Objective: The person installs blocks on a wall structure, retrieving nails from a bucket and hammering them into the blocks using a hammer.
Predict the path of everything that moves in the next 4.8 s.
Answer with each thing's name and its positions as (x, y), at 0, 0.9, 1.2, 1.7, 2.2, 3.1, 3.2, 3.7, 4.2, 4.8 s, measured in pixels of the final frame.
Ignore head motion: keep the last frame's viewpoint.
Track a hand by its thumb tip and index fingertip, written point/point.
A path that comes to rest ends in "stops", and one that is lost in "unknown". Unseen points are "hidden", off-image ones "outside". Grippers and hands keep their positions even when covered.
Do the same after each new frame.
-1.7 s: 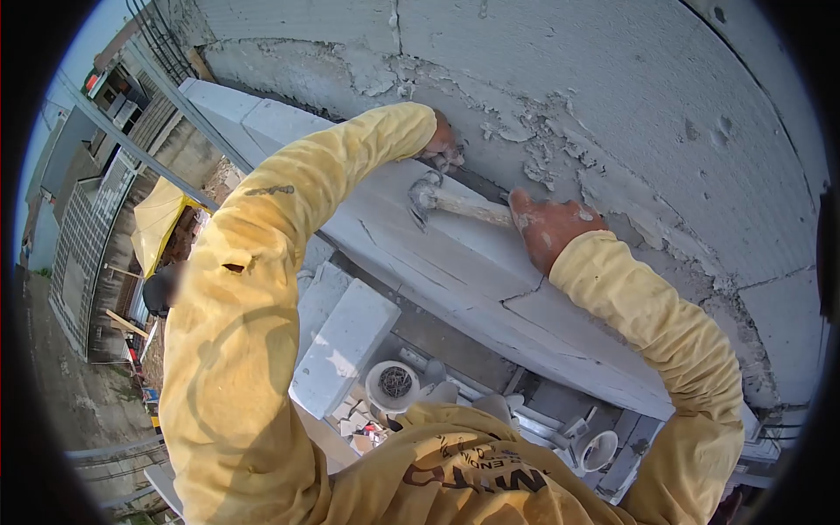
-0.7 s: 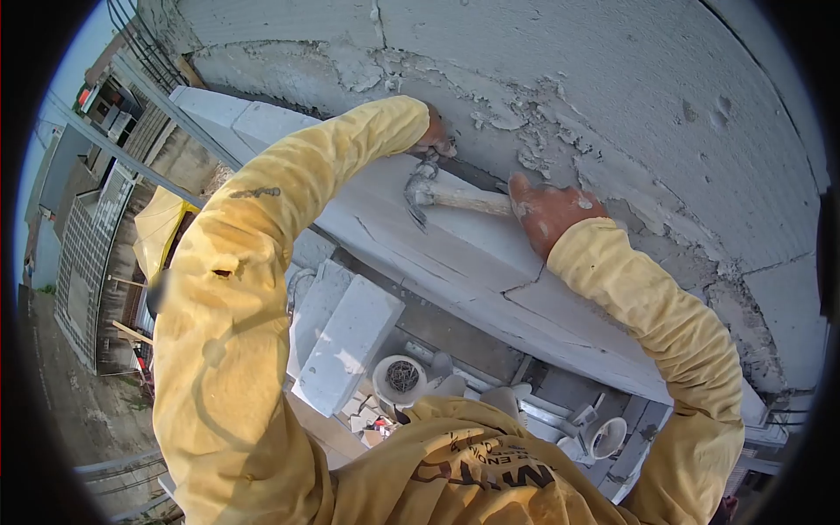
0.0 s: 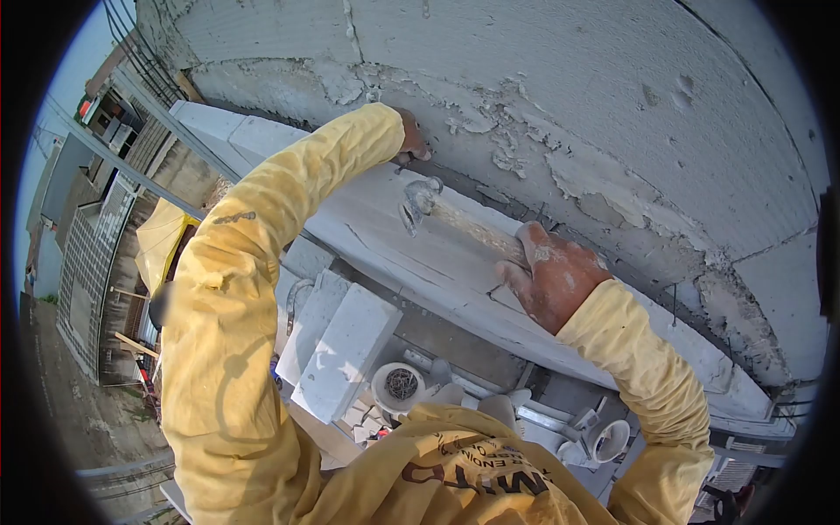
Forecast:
claw hammer with wooden handle: (472, 230) (427, 203) (432, 201) (580, 215) (537, 211) (453, 220) (442, 224) (343, 198) (312, 155) (285, 167)
long steel nail: hidden (428, 142) (429, 141) (332, 82) (307, 122) hidden hidden hidden hidden (303, 127)
left hand: (423, 160)/(404, 158) (430, 155)/(419, 160) (430, 155)/(417, 159) (329, 88)/(337, 92) (299, 122)/(293, 121) (298, 123)/(294, 120) (298, 125)/(293, 122) (304, 128)/(297, 127) (315, 121)/(312, 123) (314, 124)/(312, 127)
right hand: (517, 268)/(532, 246) (485, 227)/(487, 214) (495, 215)/(496, 198) (573, 266)/(584, 257) (541, 273)/(553, 266) (467, 272)/(479, 252) (454, 270)/(467, 249) (388, 214)/(394, 184) (355, 159)/(358, 140) (333, 159)/(332, 147)

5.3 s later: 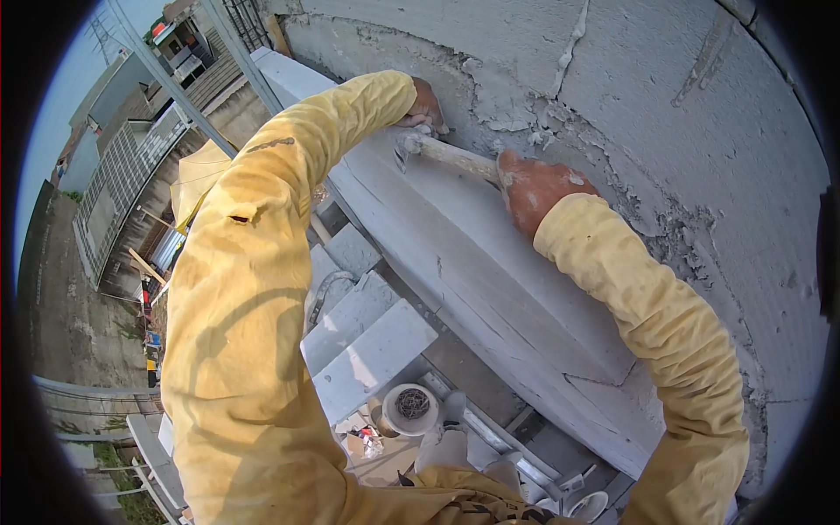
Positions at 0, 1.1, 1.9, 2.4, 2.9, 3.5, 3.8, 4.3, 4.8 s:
claw hammer with wooden handle: (459, 159) (436, 176) (447, 171) (384, 200) (476, 160) (377, 208) (382, 188) (446, 160) (579, 147)
right hand: (518, 188)/(520, 175) (507, 193)/(505, 182) (505, 196)/(507, 182) (477, 204)/(473, 186) (526, 193)/(531, 170) (479, 199)/(475, 170) (479, 199)/(481, 168) (508, 183)/(506, 161) (597, 205)/(614, 172)

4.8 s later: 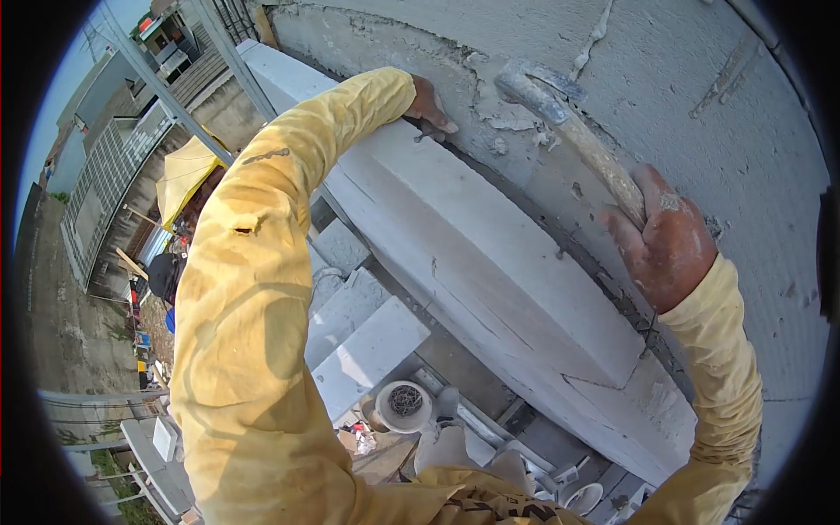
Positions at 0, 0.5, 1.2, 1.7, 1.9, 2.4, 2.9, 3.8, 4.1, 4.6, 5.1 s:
claw hammer with wooden handle: (593, 154) (733, 445) (526, 448) (515, 448) (500, 453) (501, 449) (510, 452) (467, 419) (467, 421) (444, 413) (472, 390)
small bunch of steel nails: hidden hidden hidden hidden hidden (409, 405) (406, 415) (453, 439) (456, 443) (421, 455) (426, 436)
left hand: (452, 132)/(437, 133) (417, 136)/(414, 122) (351, 344)/(351, 340) (427, 446)/(425, 448) (421, 415)/(415, 416) (413, 401)/(412, 402) (412, 413)/(412, 415) (454, 445)/(452, 445) (457, 446)/(456, 447) (421, 461)/(422, 461) (422, 441)/(426, 446)
right hand: (611, 215)/(627, 180) (693, 465)/(704, 449) (518, 461)/(530, 452) (507, 459)/(517, 457) (494, 464)/(499, 462) (495, 456)/(502, 458) (505, 462)/(511, 465) (459, 428)/(463, 431) (459, 434)/(463, 430) (435, 425)/(439, 421) (463, 401)/(475, 396)

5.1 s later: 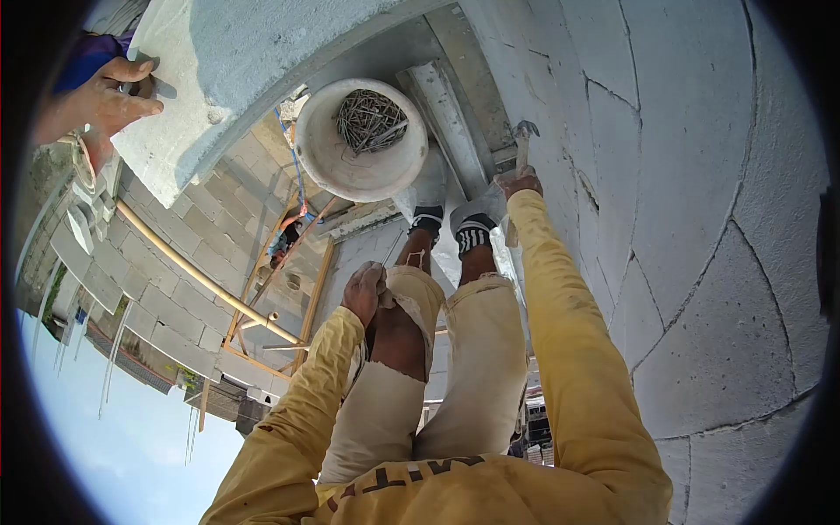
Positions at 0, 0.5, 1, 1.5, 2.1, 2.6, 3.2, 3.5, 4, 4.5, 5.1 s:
claw hammer with wooden handle: (521, 160) (487, 137) (571, 189) (661, 272) (628, 479) outside hidden hidden hidden hidden outside
long cement-stained bar with end bracket: (457, 144) (457, 144) (537, 196) (481, 177) (187, 210) hidden hidden hidden hidden hidden hidden
small bunch of steel nails: (390, 253) (303, 250) (475, 232) (467, 227) hidden hidden hidden hidden outside outside outside
left hand: (375, 265)/(383, 279) (306, 269)/(317, 284) (502, 279)/(467, 251) (505, 232)/(466, 239) (169, 131)/(225, 125) unknown
right hand: (495, 176)/(518, 174) (474, 155)/(485, 160) (554, 214)/(572, 200) (581, 313)/(632, 265) (580, 499)/(606, 482) outside unknown

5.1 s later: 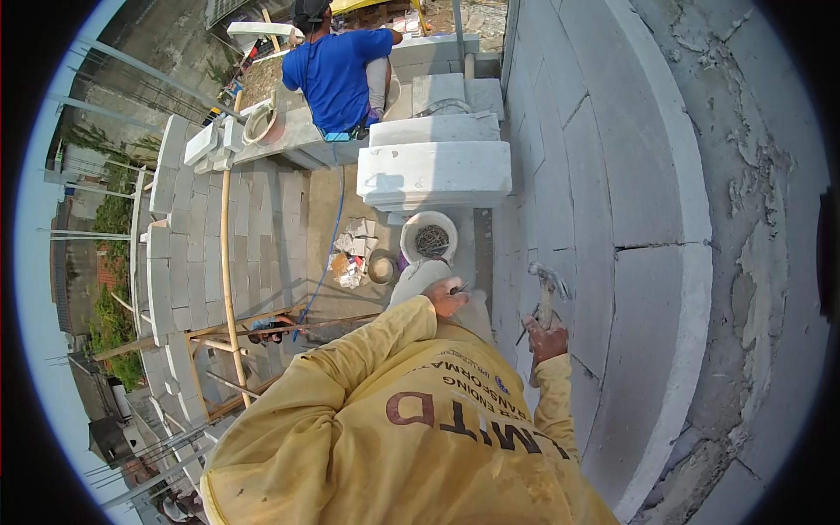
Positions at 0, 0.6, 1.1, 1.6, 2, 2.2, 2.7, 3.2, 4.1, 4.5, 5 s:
claw hammer with wooden handle: (545, 310) (514, 327) (508, 359) (512, 365) (511, 366) (516, 333) (532, 277) (523, 141) (572, 142) (612, 94) outside
white bucket of nails: (429, 239) (429, 239) (429, 239) (438, 238) (439, 206) (428, 144) (417, 99) (472, 15) stops
small bunch of steel nails: (522, 333) (498, 351) (492, 374) hidden hidden hidden (501, 294) (495, 163) outside outside outside
left hand: (467, 296)/(465, 292) (404, 272)/(397, 279) (429, 253)/(429, 262) (429, 260)/(426, 264) (417, 227)/(417, 233) (410, 170)/(412, 178) (420, 131)/(424, 134) (488, 177)/(491, 170) outside outside outside
right hand: (529, 318)/(532, 319) (500, 337)/(505, 336) (496, 363)/(499, 369) (499, 376)/(503, 375) (497, 379)/(500, 379) (503, 346)/(508, 344) (513, 286)/(523, 284) (505, 142)/(514, 148) (545, 138)/(550, 149) (581, 82)/(591, 101) outside

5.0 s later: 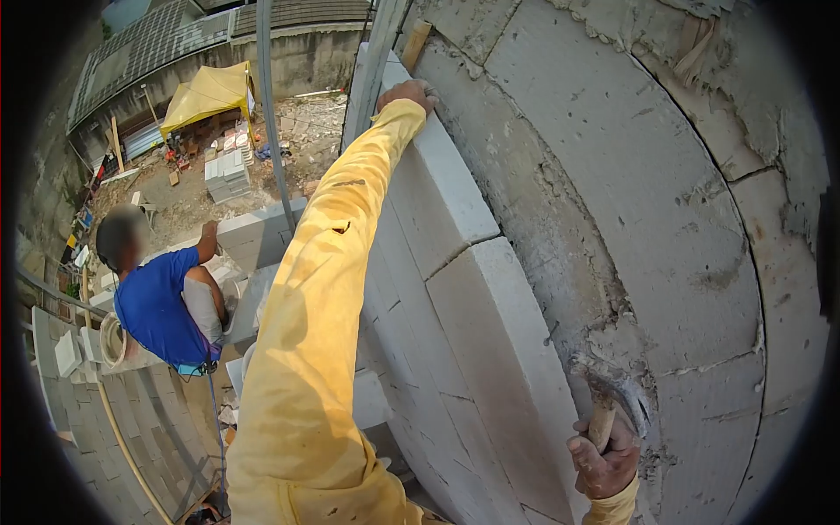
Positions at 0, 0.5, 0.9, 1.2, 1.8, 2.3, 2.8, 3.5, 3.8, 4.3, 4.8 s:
claw hammer with wooden handle: (601, 425) (554, 364) (553, 365) (550, 363) (546, 376) (548, 373) (527, 219) (445, 139) (438, 122) (455, 119) (451, 121)
small bunch of steel nails: (433, 102) (441, 99) (439, 101) (440, 102) (442, 105) (445, 89) (446, 91) (447, 94) hidden hidden hidden
left hand: (436, 101)/(426, 93) (435, 92)/(426, 83) (430, 92)/(420, 82) (429, 92)/(422, 85) (432, 96)/(427, 87) (431, 97)/(433, 87) (429, 102)/(424, 95) (425, 105)/(420, 95) (421, 102)/(415, 95) (419, 104)/(415, 96) (419, 95)/(415, 92)
right hand: (566, 441)/(585, 428) (543, 394)/(535, 380) (539, 393)/(539, 378) (538, 386)/(550, 356) (534, 411)/(537, 387) (534, 403)/(549, 372) (545, 277)/(549, 226) (474, 175)/(468, 159) (461, 148)/(454, 131) (464, 146)/(460, 138) (467, 139)/(467, 133)

